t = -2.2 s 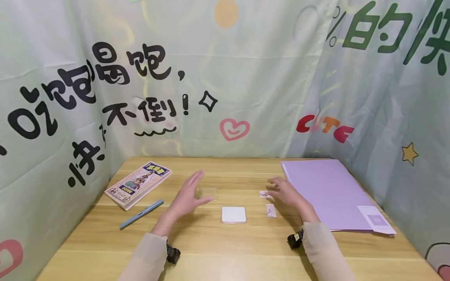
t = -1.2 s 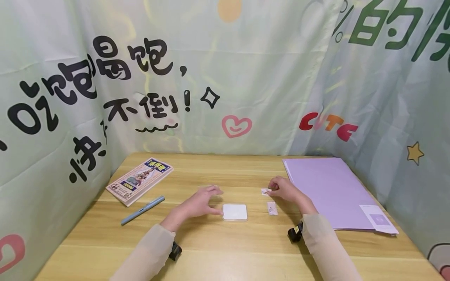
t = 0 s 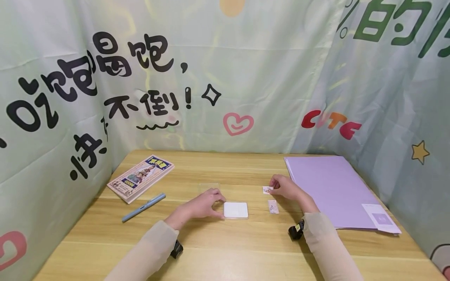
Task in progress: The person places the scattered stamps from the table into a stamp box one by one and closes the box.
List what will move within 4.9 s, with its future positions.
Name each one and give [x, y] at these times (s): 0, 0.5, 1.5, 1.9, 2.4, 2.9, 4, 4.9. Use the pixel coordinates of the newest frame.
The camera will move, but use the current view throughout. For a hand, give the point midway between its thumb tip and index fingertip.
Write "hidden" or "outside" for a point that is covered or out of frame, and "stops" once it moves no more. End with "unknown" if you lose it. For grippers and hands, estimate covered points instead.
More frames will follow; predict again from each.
white stamp with orange picture: [268, 190] [268, 190] [267, 190] [267, 189] [262, 191] [254, 193] [236, 204] [231, 207]
right hand: [274, 190] [274, 190] [274, 188] [274, 188] [270, 190] [261, 192] [242, 202] [238, 205]

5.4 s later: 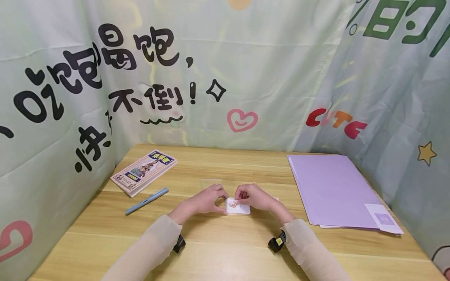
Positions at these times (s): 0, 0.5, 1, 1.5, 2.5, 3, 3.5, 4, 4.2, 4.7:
right hand: [240, 203] [240, 204] [239, 203] [240, 203] [259, 200] [271, 200] [278, 201] stops

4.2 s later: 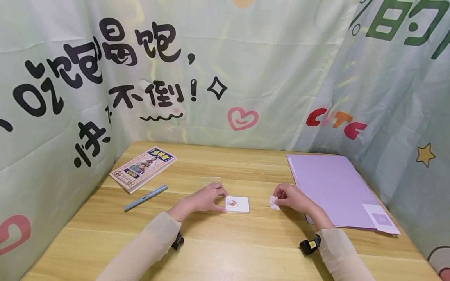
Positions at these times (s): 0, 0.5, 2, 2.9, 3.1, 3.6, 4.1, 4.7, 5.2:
pale purple stamp: [274, 202] [275, 202] [269, 199] [251, 199] [247, 200] [244, 202] stops
right hand: [279, 200] [280, 199] [276, 195] [257, 195] [253, 197] [251, 197] stops

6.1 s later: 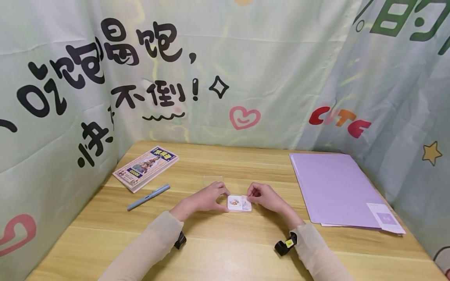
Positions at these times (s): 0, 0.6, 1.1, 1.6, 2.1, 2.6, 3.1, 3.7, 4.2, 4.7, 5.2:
clear plastic box lid: [213, 181] [213, 181] [213, 181] [213, 181] [213, 181] [213, 181] [214, 184] [220, 183] [230, 187] [237, 195] [240, 200]
left hand: [233, 205] [233, 205] [234, 205] [228, 190] [215, 182] [211, 183] [212, 185] [218, 184] [227, 189] [233, 196] [236, 201]
right hand: [252, 199] [252, 199] [253, 197] [247, 187] [234, 182] [224, 183] [222, 185] [230, 185] [239, 190] [246, 196] [249, 201]

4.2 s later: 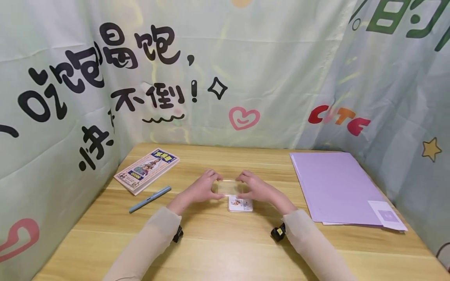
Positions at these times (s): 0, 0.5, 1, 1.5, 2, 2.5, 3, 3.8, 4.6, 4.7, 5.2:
clear plastic box lid: [230, 187] [237, 194] [240, 200] stops
left hand: [227, 189] [233, 196] [237, 201] [238, 203] stops
right hand: [239, 190] [246, 196] [250, 201] [250, 203] stops

